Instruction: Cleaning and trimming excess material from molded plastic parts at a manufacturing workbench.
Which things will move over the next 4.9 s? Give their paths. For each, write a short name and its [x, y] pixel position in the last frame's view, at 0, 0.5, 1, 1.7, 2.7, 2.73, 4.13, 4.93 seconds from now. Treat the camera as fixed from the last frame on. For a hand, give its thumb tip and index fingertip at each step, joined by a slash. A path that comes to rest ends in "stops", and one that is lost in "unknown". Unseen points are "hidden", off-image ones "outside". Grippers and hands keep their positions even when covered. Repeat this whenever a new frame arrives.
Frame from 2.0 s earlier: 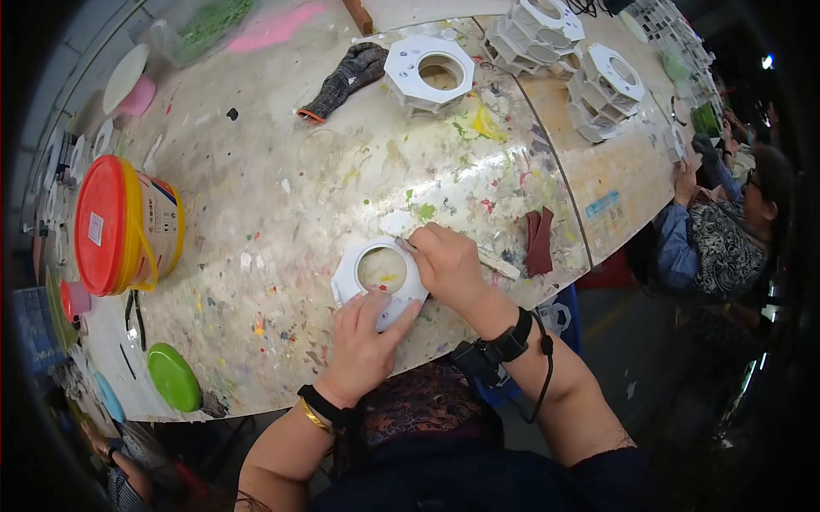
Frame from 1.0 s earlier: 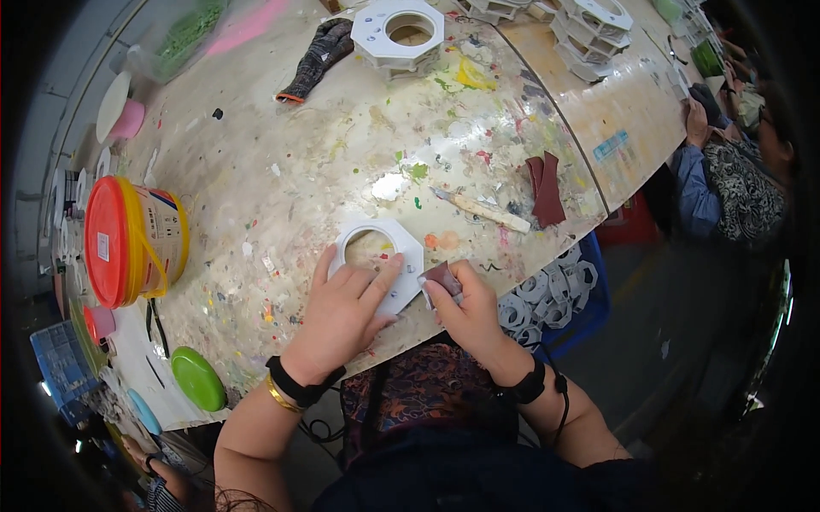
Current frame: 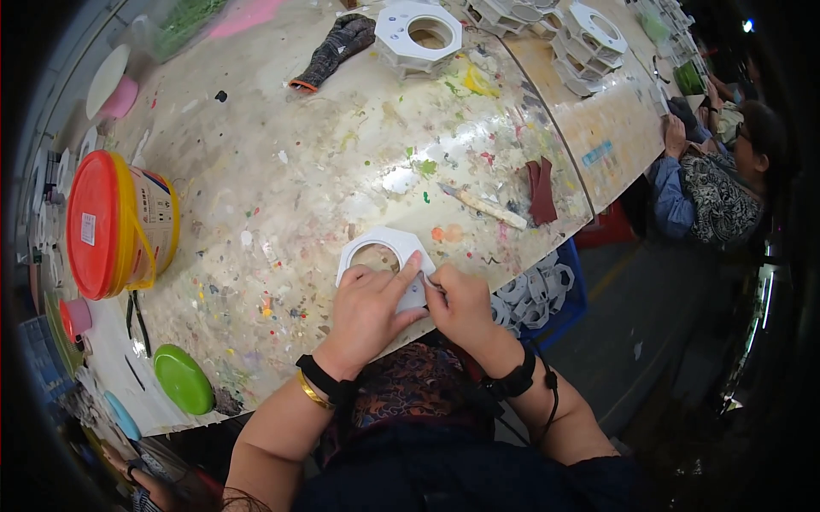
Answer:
folded maroon sandpaper piece: [432, 283] [430, 279] [440, 294] [432, 299] [437, 290] [436, 293] [408, 195] [398, 206]
left hand: [418, 314]/[420, 254] [419, 315]/[419, 253] [420, 318]/[420, 252] [417, 319]/[419, 252] [420, 320]/[423, 254] [420, 320]/[422, 255] [431, 311]/[427, 259] [434, 306]/[430, 265]
right hand: [427, 283]/[435, 282] [424, 276]/[432, 278] [428, 295]/[441, 294] [421, 302]/[430, 302] [425, 286]/[436, 287] [424, 283]/[435, 284] [413, 221]/[406, 211] [379, 232]/[379, 223]

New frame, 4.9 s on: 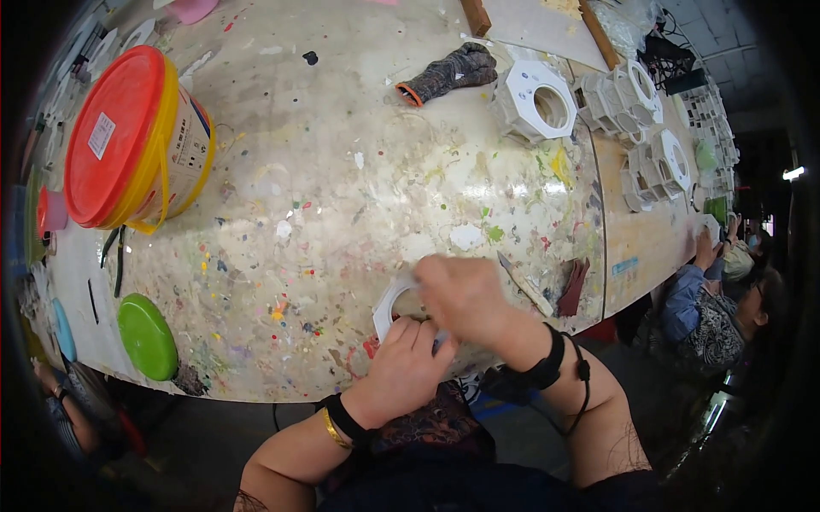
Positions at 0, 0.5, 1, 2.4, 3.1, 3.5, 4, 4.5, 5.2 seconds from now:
white octagonal plastic part: [407, 311] [424, 310] [421, 315] [425, 312] [422, 315] [424, 314] [422, 315] [414, 314] [428, 314]
folded maroon sandpaper piece: [455, 260] [447, 265] [431, 284] [466, 258] [436, 280] [448, 279] [441, 285] [410, 276] [434, 262]
right hand: [430, 279]/[437, 272] [440, 271]/[446, 263] [451, 281]/[433, 273] [458, 264]/[455, 255] [450, 285]/[437, 274] [455, 285]/[442, 274] [450, 289]/[434, 277] [429, 274]/[428, 267] [436, 265]/[434, 258]

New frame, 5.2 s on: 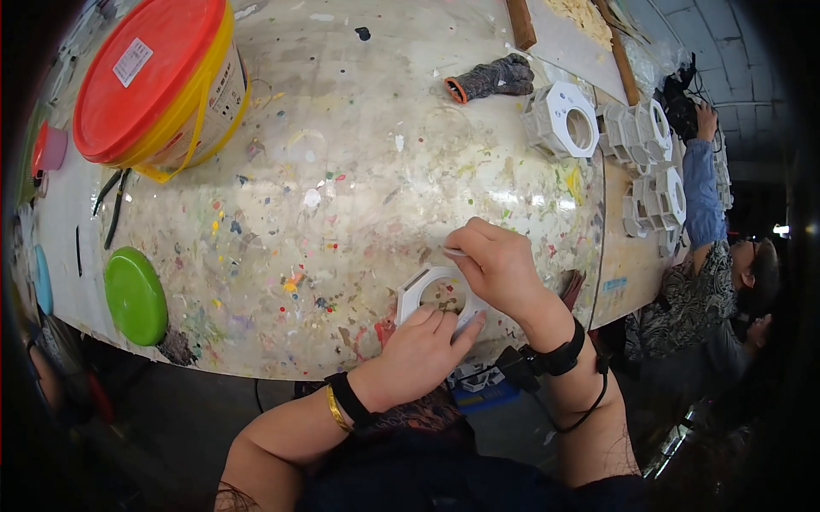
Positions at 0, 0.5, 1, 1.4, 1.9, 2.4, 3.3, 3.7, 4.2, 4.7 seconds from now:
white octagonal plastic part: [438, 302] [425, 308] [423, 309] [427, 310] [427, 315] [423, 315] [420, 303] [424, 300] [490, 381] [472, 352]
folded maroon sandpaper piece: [455, 252] [471, 275] [446, 271] [441, 245] [446, 276] [422, 278] [475, 322] [492, 298] [561, 351] [535, 340]
left hand: [449, 350]/[480, 319] [426, 371]/[448, 347] [427, 363]/[444, 349] [428, 364]/[441, 351] [423, 369]/[436, 358] [424, 368]/[438, 357] [430, 367]/[443, 341] [441, 346]/[453, 311] [479, 434]/[523, 409] [470, 386]/[467, 359]
right hand: [455, 256]/[456, 249] [461, 282]/[463, 271] [454, 278]/[446, 267] [437, 256]/[436, 246] [455, 281]/[442, 270] [443, 279]/[425, 268] [472, 311]/[477, 307] [479, 299]/[485, 293] [548, 352]/[548, 338] [527, 340]/[537, 337]

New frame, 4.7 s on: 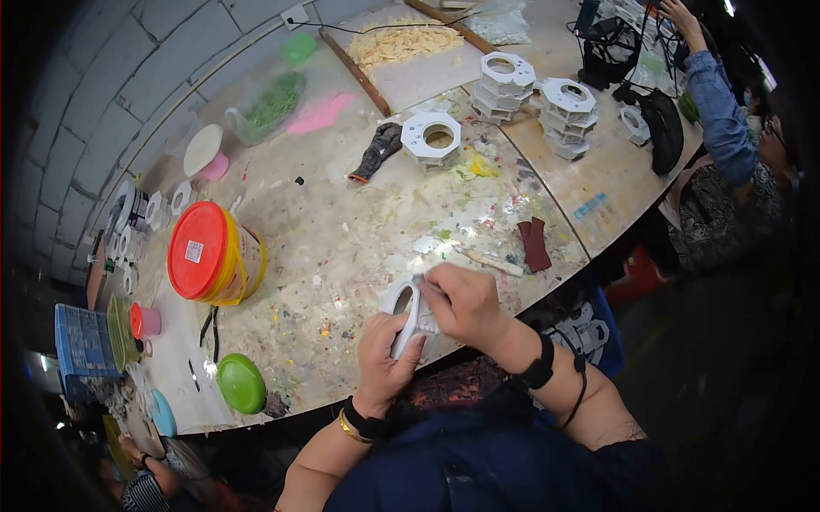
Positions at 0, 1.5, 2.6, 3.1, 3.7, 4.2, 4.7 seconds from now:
folded maroon sandpaper piece: [429, 284] [435, 274] [421, 281] [413, 288] [425, 306] [421, 287] [424, 284]
left hand: [425, 339]/[413, 322] [400, 340]/[400, 327] [421, 348]/[400, 336] [420, 348]/[397, 338] [416, 329]/[402, 308] [430, 334]/[408, 309] [432, 331]/[411, 305]
right hand: [421, 287]/[429, 282] [428, 278]/[434, 280] [411, 289]/[427, 294] [405, 298]/[423, 298] [410, 305]/[408, 301] [419, 291]/[435, 295] [422, 288]/[438, 295]

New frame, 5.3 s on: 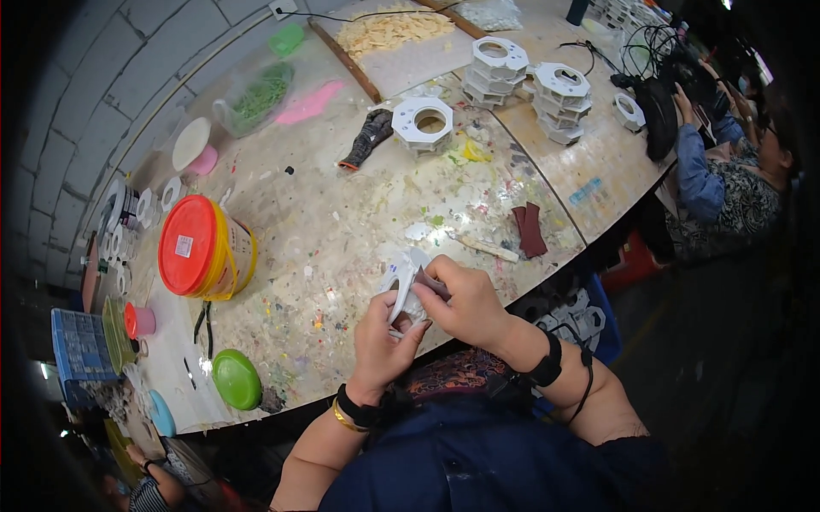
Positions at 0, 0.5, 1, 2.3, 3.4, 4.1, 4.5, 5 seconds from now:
folded maroon sandpaper piece: [432, 284] [425, 305] [440, 279] [430, 287] [422, 302] [434, 310] [431, 284] [440, 268]
left hand: [423, 321]/[402, 294] [418, 325]/[400, 299] [421, 332]/[397, 304] [416, 330]/[392, 300] [411, 326]/[390, 298] [410, 329]/[385, 299] [406, 325]/[389, 293] [393, 307]/[397, 303]
right hand: [411, 296]/[423, 285] [412, 311]/[421, 298] [422, 295]/[431, 284] [418, 294]/[430, 288] [413, 302]/[424, 295] [421, 312]/[431, 303] [413, 294]/[412, 261] [414, 290]/[418, 278]

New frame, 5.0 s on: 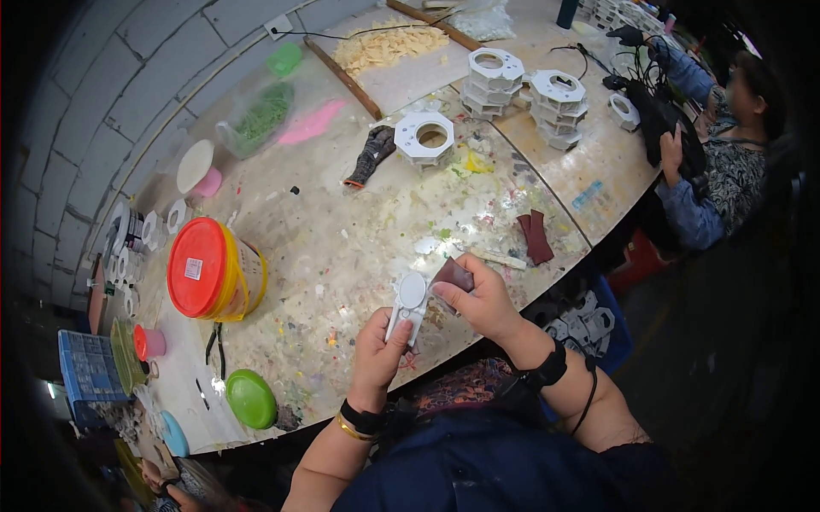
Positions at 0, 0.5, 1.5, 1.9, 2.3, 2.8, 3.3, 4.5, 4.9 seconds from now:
white octagonal plastic part: [409, 310] [415, 308] [410, 301] [411, 300] [418, 298] [418, 296] [417, 305] [406, 306] [402, 303]
folded maroon sandpaper piece: [451, 279] [428, 283] [420, 319] [450, 316] [438, 336] [422, 315] [428, 284] [424, 316] [417, 304]
left hand: [408, 320]/[410, 316] [419, 330]/[417, 323] [411, 329]/[413, 323] [410, 337]/[408, 320] [420, 330]/[415, 295] [426, 329]/[418, 298] [426, 333]/[420, 302] [421, 335]/[409, 301] [418, 335]/[405, 302]
right hand: [427, 302]/[430, 290] [422, 292]/[435, 290] [418, 325]/[427, 316] [439, 307]/[433, 304] [423, 343]/[419, 325] [428, 307]/[433, 307] [428, 290]/[437, 290] [416, 311]/[424, 308] [416, 303]/[422, 300]

